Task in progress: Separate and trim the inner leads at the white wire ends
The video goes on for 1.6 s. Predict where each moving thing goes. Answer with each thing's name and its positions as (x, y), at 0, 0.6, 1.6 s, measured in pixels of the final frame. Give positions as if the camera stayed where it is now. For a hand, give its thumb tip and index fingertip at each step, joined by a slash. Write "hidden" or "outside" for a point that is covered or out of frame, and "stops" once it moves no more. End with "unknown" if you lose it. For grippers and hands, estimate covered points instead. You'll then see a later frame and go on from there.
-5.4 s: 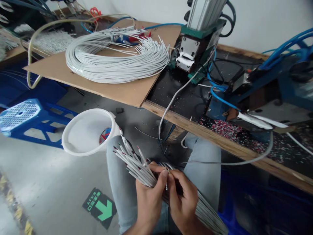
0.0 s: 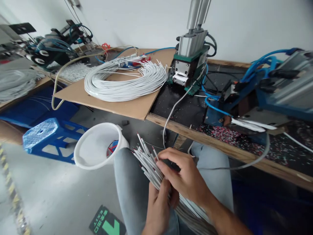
bundle of white wires: (169, 189) (170, 190) (176, 197)
right hand: (161, 162)/(157, 162) (181, 183)/(180, 190) (184, 189)/(196, 201)

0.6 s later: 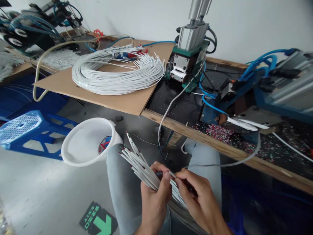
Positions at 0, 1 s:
bundle of white wires: (164, 188) (170, 194)
left hand: (169, 170)/(168, 176) (176, 187)/(176, 188)
right hand: (175, 181)/(174, 187) (177, 187)/(189, 198)

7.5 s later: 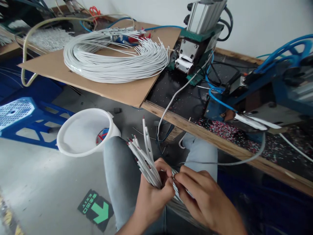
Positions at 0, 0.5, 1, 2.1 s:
left hand: (174, 178)/(171, 180) (174, 168)/(173, 175) (172, 167)/(171, 174) (170, 165)/(169, 172)
right hand: (178, 182)/(176, 188) (172, 177)/(164, 178) (173, 172)/(165, 180) (171, 172)/(163, 178)

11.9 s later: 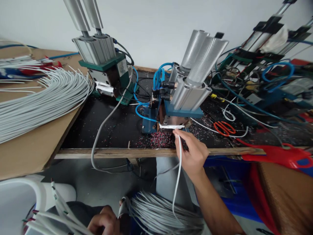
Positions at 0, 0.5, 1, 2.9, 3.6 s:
red-handled scissors: (224, 129) (224, 129) (224, 129) (178, 222) outside
single white wire: (179, 173) (177, 176) outside outside outside
right hand: (177, 137)/(174, 131) (178, 139)/(173, 132) (150, 231)/outside (168, 222)/(172, 211) outside

